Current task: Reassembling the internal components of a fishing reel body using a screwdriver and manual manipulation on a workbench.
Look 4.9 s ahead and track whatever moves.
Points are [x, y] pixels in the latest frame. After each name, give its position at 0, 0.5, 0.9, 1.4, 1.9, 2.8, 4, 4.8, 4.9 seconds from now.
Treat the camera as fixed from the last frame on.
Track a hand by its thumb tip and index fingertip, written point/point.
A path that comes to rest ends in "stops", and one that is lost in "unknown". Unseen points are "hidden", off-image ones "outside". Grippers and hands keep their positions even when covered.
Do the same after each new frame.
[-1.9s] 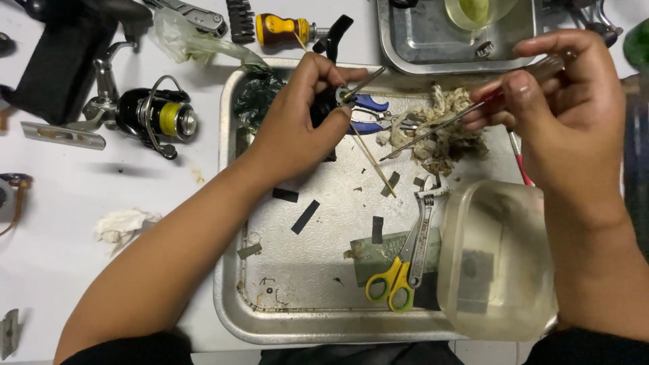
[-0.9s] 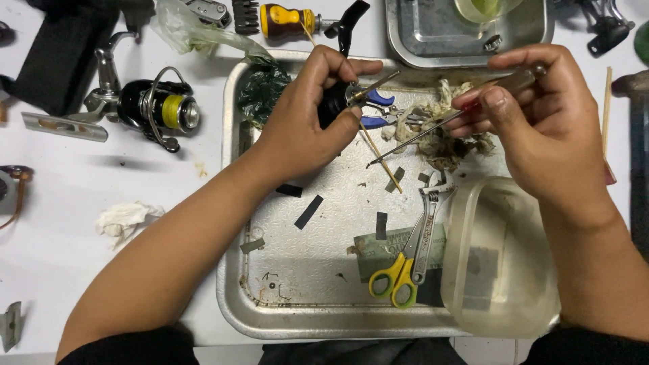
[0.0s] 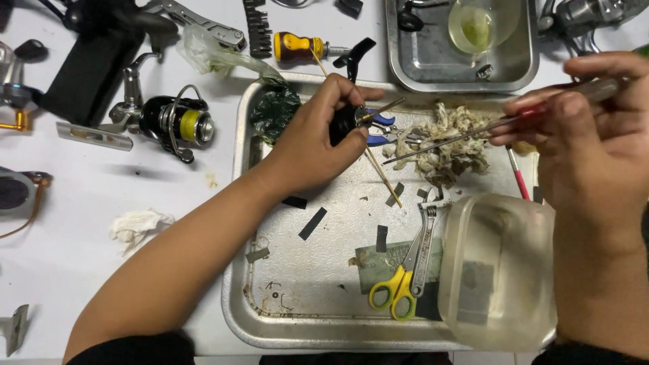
black fishing reel body: [348, 121] [354, 130] [354, 131] [339, 115] [341, 121] [339, 121] [339, 120] [333, 116] [334, 114]
long screwdriver with red and clear handle: [504, 122] [524, 112] [523, 111] [547, 99] [540, 99] [539, 102] [531, 130] [515, 98] [510, 96]
left hand: [364, 133]/[359, 109] [366, 147]/[365, 125] [370, 147]/[368, 126] [377, 135]/[372, 93] [381, 141]/[377, 127] [379, 129]/[375, 126] [376, 127]/[372, 124] [373, 120]/[371, 116] [373, 118]/[369, 114]
right hand: [568, 93]/[576, 69] [613, 95]/[614, 65] [614, 96]/[614, 67] [638, 82]/[593, 74] [634, 82]/[636, 55] [636, 93]/[599, 75] [616, 146]/[637, 96] [575, 92]/[594, 76] [571, 84]/[582, 78]

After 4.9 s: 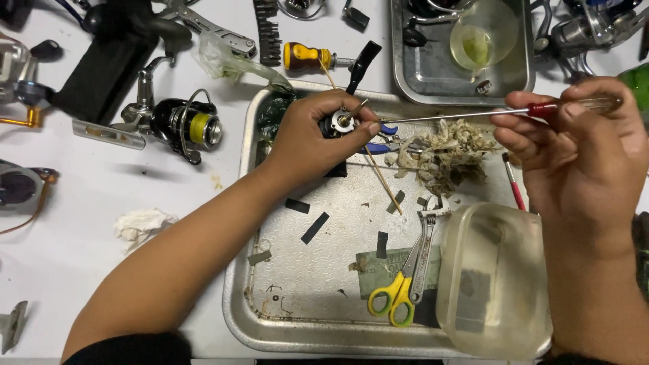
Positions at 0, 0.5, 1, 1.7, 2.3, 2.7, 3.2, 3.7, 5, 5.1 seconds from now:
black fishing reel body: [340, 123] [339, 124] [338, 123] [352, 138] stops
long screwdriver with red and clear handle: [506, 112] [507, 110] [519, 108] [498, 134] [493, 140] [492, 166] [491, 163] [482, 176] stops
left hand: [377, 128]/[373, 124] [377, 130]/[375, 122] [370, 125]/[374, 121] [373, 150]/[377, 121] [375, 150]/[376, 120] [370, 149]/[375, 122] [368, 153]/[375, 120] [366, 154]/[376, 119] [373, 155]/[378, 125] [372, 155]/[376, 125]
right hand: [563, 103]/[573, 97] [566, 103]/[574, 91] [590, 98]/[587, 89] [566, 134]/[558, 113] [548, 144]/[550, 124] [521, 188]/[544, 153] [523, 176]/[568, 143] [511, 188]/[519, 189] [494, 185]/[500, 172] [486, 204]/[490, 167]

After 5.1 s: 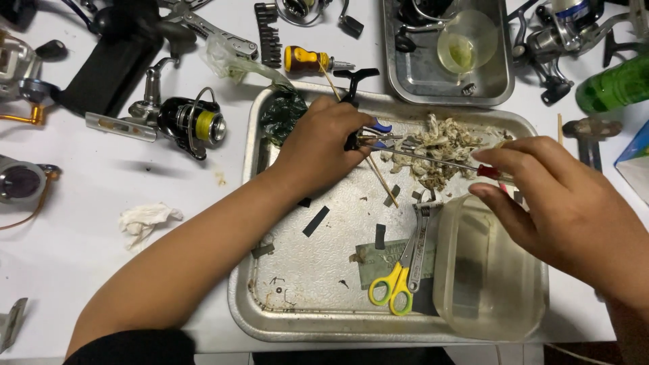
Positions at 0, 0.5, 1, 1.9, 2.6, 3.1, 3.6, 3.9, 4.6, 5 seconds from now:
black fishing reel body: [356, 137] [356, 140] [360, 149] stops
long screwdriver with red and clear handle: [474, 168] [474, 173] [474, 173] [492, 187] [489, 169] [489, 171] [485, 171] [489, 167] [494, 164] [493, 171]
left hand: [372, 152]/[375, 123] [372, 155]/[377, 124] [368, 161]/[372, 143] [378, 163]/[386, 135] [378, 157]/[387, 142] [378, 159]/[389, 143] [381, 166]/[391, 148] stops
right hand: [480, 191]/[483, 156] [486, 185]/[487, 163] [485, 181]/[483, 166] [497, 200]/[497, 176] [499, 178]/[497, 156] [500, 179]/[495, 166] [513, 173]/[496, 169] [504, 174]/[499, 164] [508, 180]/[507, 139] [520, 182]/[512, 162]

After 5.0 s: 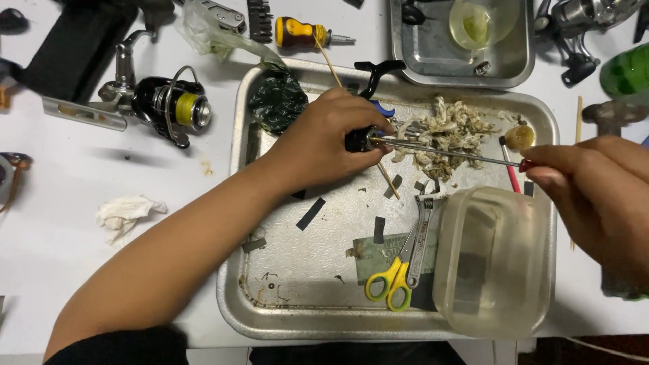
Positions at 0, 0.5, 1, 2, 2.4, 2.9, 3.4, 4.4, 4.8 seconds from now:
black fishing reel body: [360, 138] [360, 142] [363, 143] [372, 152] [371, 151] [370, 151] [371, 154] [377, 165] [383, 165]
long screwdriver with red and clear handle: [507, 163] [505, 165] [504, 170] [558, 160] [532, 163] [531, 171] [532, 173] [510, 200] [501, 197]
left hand: [386, 154]/[392, 134] [386, 159]/[391, 136] [387, 172]/[388, 127] [382, 176]/[398, 144] [383, 174]/[395, 145] [386, 176]/[405, 136] [382, 176]/[408, 138] [371, 179]/[409, 141] [379, 148]/[415, 142]
right hand: [538, 177]/[529, 154] [515, 198]/[529, 145] [513, 199]/[522, 150] [593, 178]/[590, 151] [556, 176]/[566, 152] [551, 187]/[557, 164] [552, 190]/[558, 165] [533, 219]/[525, 194] [533, 218]/[510, 191]

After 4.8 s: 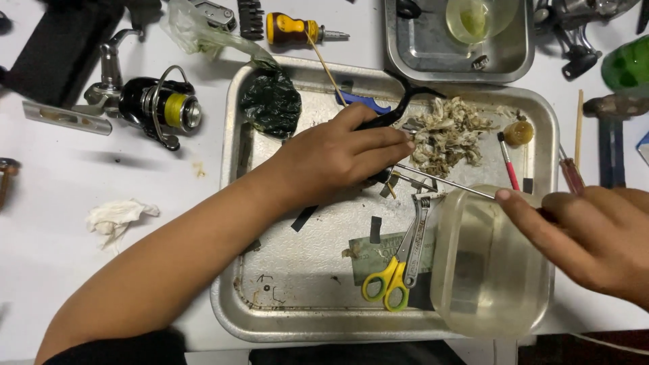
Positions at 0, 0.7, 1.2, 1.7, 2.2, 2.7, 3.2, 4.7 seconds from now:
long screwdriver with red and clear handle: [497, 199] [490, 195] [490, 188] [491, 184] [487, 184] [494, 187] [485, 193] [491, 208]
left hand: [373, 149]/[408, 144] [376, 147]/[414, 141] [378, 149]/[414, 137] [376, 146]/[409, 137] [373, 149]/[405, 135] [368, 176]/[407, 134] [372, 174]/[400, 128] [367, 161]/[398, 130]
right hand: [530, 220]/[505, 192] [510, 206]/[490, 194] [525, 186]/[487, 180] [513, 190]/[481, 181] [513, 189]/[483, 179] [505, 200]/[490, 182] [498, 211]/[488, 187] [488, 220]/[478, 210]

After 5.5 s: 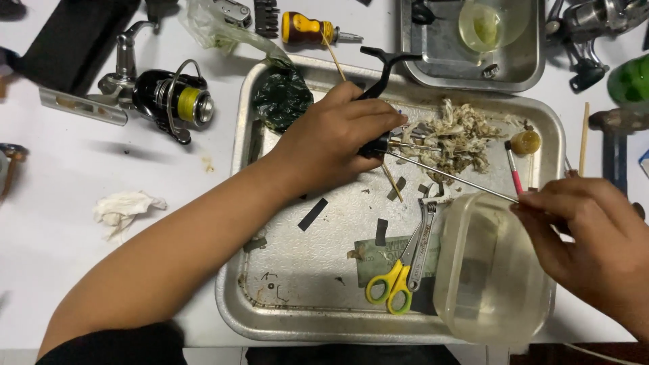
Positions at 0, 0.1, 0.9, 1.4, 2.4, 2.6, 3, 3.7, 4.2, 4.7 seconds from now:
black fishing reel body: [373, 145] [375, 149] [377, 157] [381, 162] [383, 163] [383, 163] [385, 156] [364, 134] [367, 143] [370, 147]
long screwdriver with red and clear handle: [509, 199] [513, 200] [505, 206] [501, 213] [479, 213] [479, 213] [491, 206] [538, 162] [516, 168] [513, 173]
left hand: [377, 167]/[401, 120] [376, 168]/[402, 123] [374, 138]/[404, 129] [391, 134]/[410, 136] [392, 141]/[409, 138] [395, 141]/[405, 141] [386, 153]/[409, 134] [404, 162]/[407, 139] [401, 163]/[405, 150] [401, 167]/[403, 155]
right hand: [512, 215]/[528, 194] [523, 210]/[533, 193] [518, 208]/[507, 202] [509, 219]/[488, 205] [494, 237]/[480, 210] [493, 227]/[477, 207] [508, 225]/[490, 200] [558, 175]/[548, 163] [539, 176]/[519, 165] [525, 185]/[511, 169]

